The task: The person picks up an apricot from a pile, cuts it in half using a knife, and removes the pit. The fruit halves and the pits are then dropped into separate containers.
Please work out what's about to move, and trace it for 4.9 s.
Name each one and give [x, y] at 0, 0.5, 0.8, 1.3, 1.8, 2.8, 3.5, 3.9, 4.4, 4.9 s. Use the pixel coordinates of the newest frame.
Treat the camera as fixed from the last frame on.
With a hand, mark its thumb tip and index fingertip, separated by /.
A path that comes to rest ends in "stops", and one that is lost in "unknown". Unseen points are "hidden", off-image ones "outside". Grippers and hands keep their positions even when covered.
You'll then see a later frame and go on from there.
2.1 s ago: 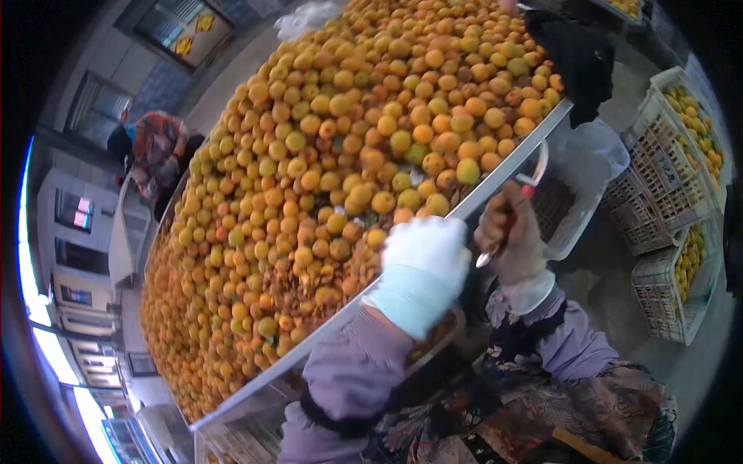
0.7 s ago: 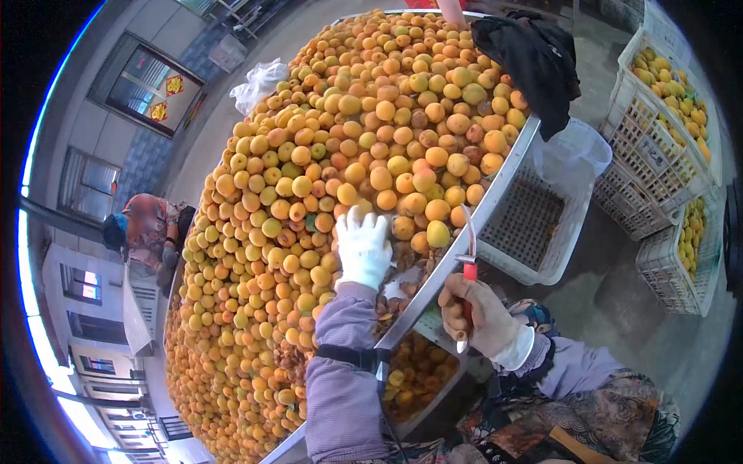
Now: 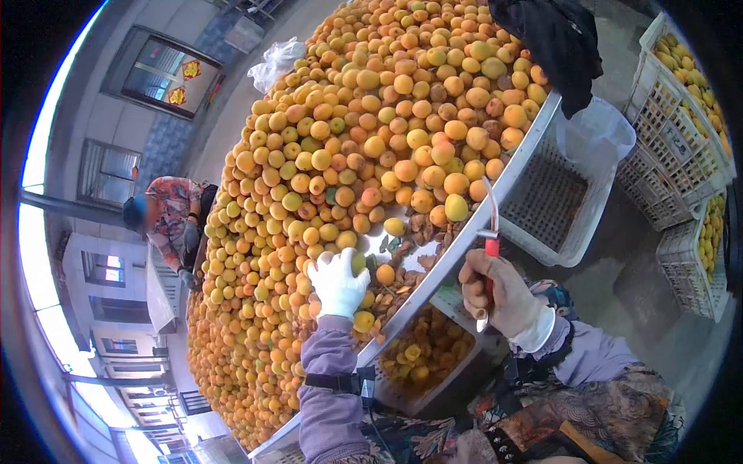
red-handled curved pitting knife: [491, 247] [461, 264] [458, 268] [408, 318] [382, 381] [389, 377] [406, 373] [397, 373] [394, 402] [401, 415]
greenish-yellow apricot: [355, 262] [309, 297] [293, 316] [289, 320] [342, 395] hidden hidden hidden hidden hidden
brownish-orange apricot: hidden hidden hidden hidden [321, 355] [321, 355] [312, 350] [290, 370] [364, 393] [376, 404]
left hand: [364, 271]/[354, 255] [317, 306]/[300, 290] [302, 323]/[283, 309] [294, 327]/[277, 312] [333, 409]/[338, 385] [319, 447]/[309, 442] [321, 352]/[300, 344] [277, 378]/[276, 358] [352, 409]/[353, 382] [372, 418]/[367, 394]
right hand: [475, 254]/[469, 279] [446, 272]/[444, 297] [444, 279]/[443, 299] [397, 329]/[402, 329] [380, 384]/[389, 397] [385, 388]/[390, 380] [402, 384]/[407, 381] [394, 381]/[399, 383] [394, 407]/[403, 413] [404, 420]/[410, 425]

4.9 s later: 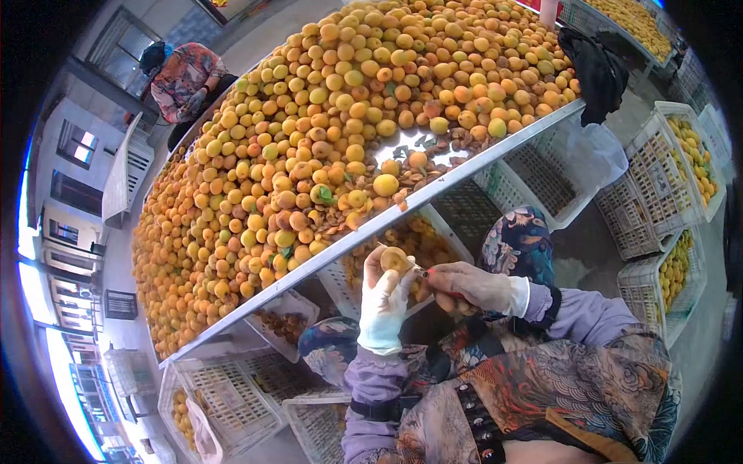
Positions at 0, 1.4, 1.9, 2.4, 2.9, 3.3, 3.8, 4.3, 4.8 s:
red-handled curved pitting knife: [425, 274] [426, 281] [424, 280] [425, 284] [422, 286] [415, 288] [417, 297] [423, 243] [456, 215]
brownish-orange apricot: [394, 261] [405, 264] [408, 262] [409, 264] [408, 269] [399, 265] [392, 272] [369, 274] [422, 293]
left hand: [390, 272]/[385, 248] [392, 265]/[401, 253] [400, 263]/[412, 256] [402, 262]/[416, 259] [390, 264]/[418, 268] [378, 269]/[408, 262] [363, 283]/[385, 271] [349, 281]/[369, 260] [397, 280]/[429, 281]
right hand: [431, 275]/[425, 295] [427, 283]/[434, 304] [425, 278]/[435, 304] [427, 278]/[435, 305] [424, 282]/[429, 307] [418, 284]/[415, 311] [418, 284]/[411, 310] [414, 253]/[406, 264] [440, 225]/[439, 257]

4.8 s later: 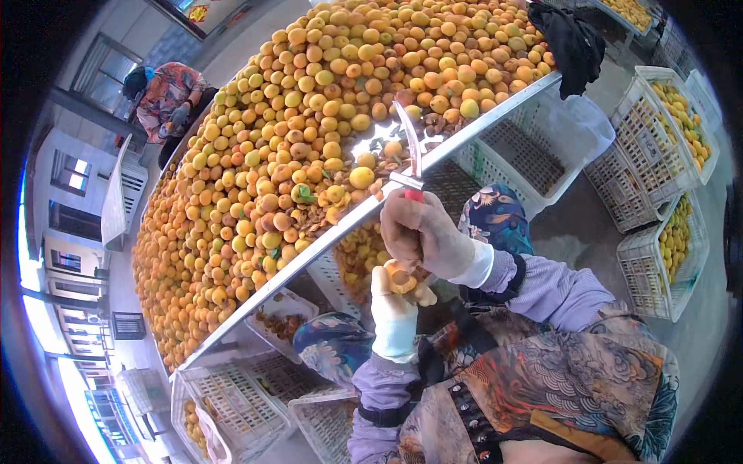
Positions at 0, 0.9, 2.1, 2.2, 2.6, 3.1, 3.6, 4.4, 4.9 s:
red-handled curved pitting knife: [412, 194] [417, 193] [445, 137] [450, 139] [441, 140] [425, 154] [397, 224] [402, 264] [408, 268]
brownish-orange apricot: [401, 280] [414, 277] [338, 194] [331, 198] [374, 237] hidden hidden hidden hidden
golden-yellow apricot: [361, 177] [361, 177] [361, 177] [361, 177] [361, 177] [357, 166] [343, 223] [354, 258] [371, 266]
left hand: [373, 268]/[406, 266] [391, 262]/[419, 274] [327, 178]/[335, 179] [314, 173]/[318, 181] [365, 221]/[351, 213] [362, 166]/[349, 155] [316, 232]/[342, 208] [344, 275]/[344, 241] [371, 278]/[361, 246]
right hand: [396, 205]/[401, 238] [401, 196]/[418, 223] [429, 133]/[427, 153] [437, 134]/[432, 153] [426, 141]/[425, 159] [417, 153]/[411, 168] [404, 221]/[399, 253] [406, 264]/[410, 295] [413, 267]/[414, 296]

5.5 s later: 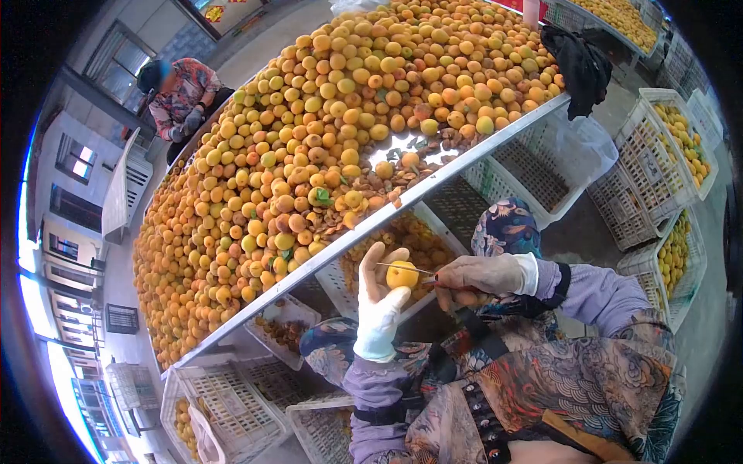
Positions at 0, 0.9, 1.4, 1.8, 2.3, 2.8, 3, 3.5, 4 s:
golden-yellow apricot: [402, 276] [406, 278] [403, 266] [419, 256] [412, 254] stops
left hand: [409, 290]/[381, 246] [411, 289]/[386, 244] [400, 272]/[393, 242] [420, 263]/[426, 257] [415, 264]/[425, 252] [400, 261]/[411, 238] [410, 266]/[413, 245] [412, 259]/[419, 247] [393, 253]/[417, 249]
right hand: [441, 276]/[450, 307] [442, 284]/[447, 313] [431, 298]/[430, 310] [428, 268]/[425, 299] [432, 265]/[431, 301] [437, 261]/[449, 300] [444, 261]/[447, 299] [441, 259]/[444, 299] [433, 268]/[437, 300]

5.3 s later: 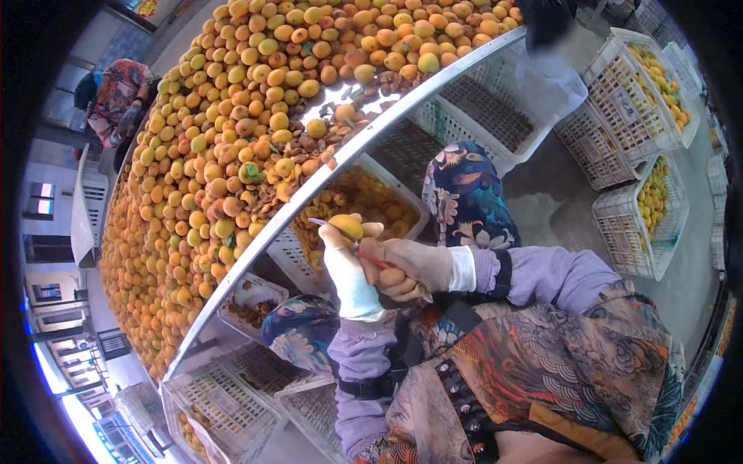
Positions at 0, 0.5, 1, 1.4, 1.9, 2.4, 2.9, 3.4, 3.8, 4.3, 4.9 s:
red-handled curved pitting knife: [367, 254] [363, 201] [362, 194] [336, 188] [348, 185] [334, 176] [352, 177] [373, 176] [381, 175] [387, 184] [391, 188]
golden-yellow apricot: [345, 229] [352, 237] [346, 225] [341, 235] [336, 246] [325, 267] [370, 274] [386, 270] [392, 264] stops
left hand: [322, 229]/[355, 221] [365, 237]/[335, 220] [355, 219]/[341, 210] [333, 213]/[338, 207] [307, 242]/[338, 231] [291, 266]/[326, 246] [323, 255]/[388, 253] [353, 244]/[399, 258] [363, 243]/[402, 262] [358, 249]/[392, 251] [379, 246]/[389, 252]
right hand: [368, 246]/[376, 279] [356, 207]/[353, 220] [342, 198]/[338, 202] [326, 196]/[332, 198] [333, 193]/[328, 197] [320, 193]/[321, 191] [334, 194]/[344, 229] [353, 185]/[379, 213] [366, 175]/[381, 197] [366, 187]/[368, 211] [373, 184]/[382, 207]

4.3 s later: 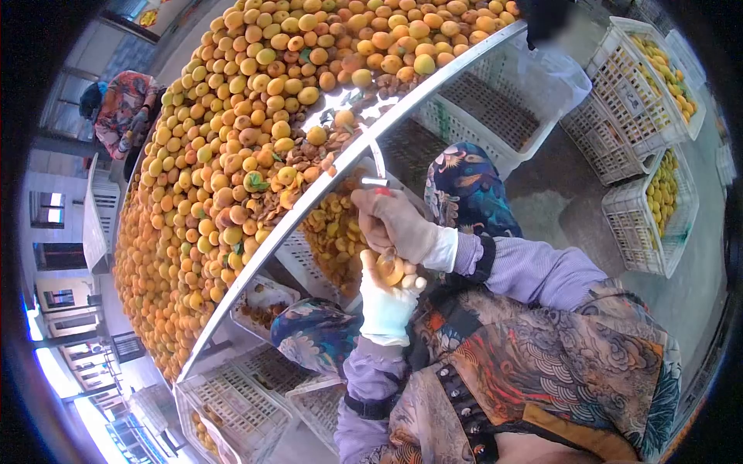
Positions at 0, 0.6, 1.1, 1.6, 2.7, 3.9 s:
red-handled curved pitting knife: [382, 191] [389, 193] [388, 153] [411, 123] [415, 122] [412, 129]
golden-yellow apricot: [390, 269] [392, 267] [366, 247] [266, 197] hidden hidden
left hand: [359, 254]/[392, 256] [379, 251]/[390, 257] [359, 238]/[366, 225] [254, 183]/[268, 188] [342, 157]/[325, 134] [317, 105]/[305, 84]
right hand: [361, 196]/[365, 219] [371, 190]/[381, 213] [367, 149]/[369, 173] [395, 118]/[392, 141] [399, 122]/[398, 144] [394, 130]/[395, 147]

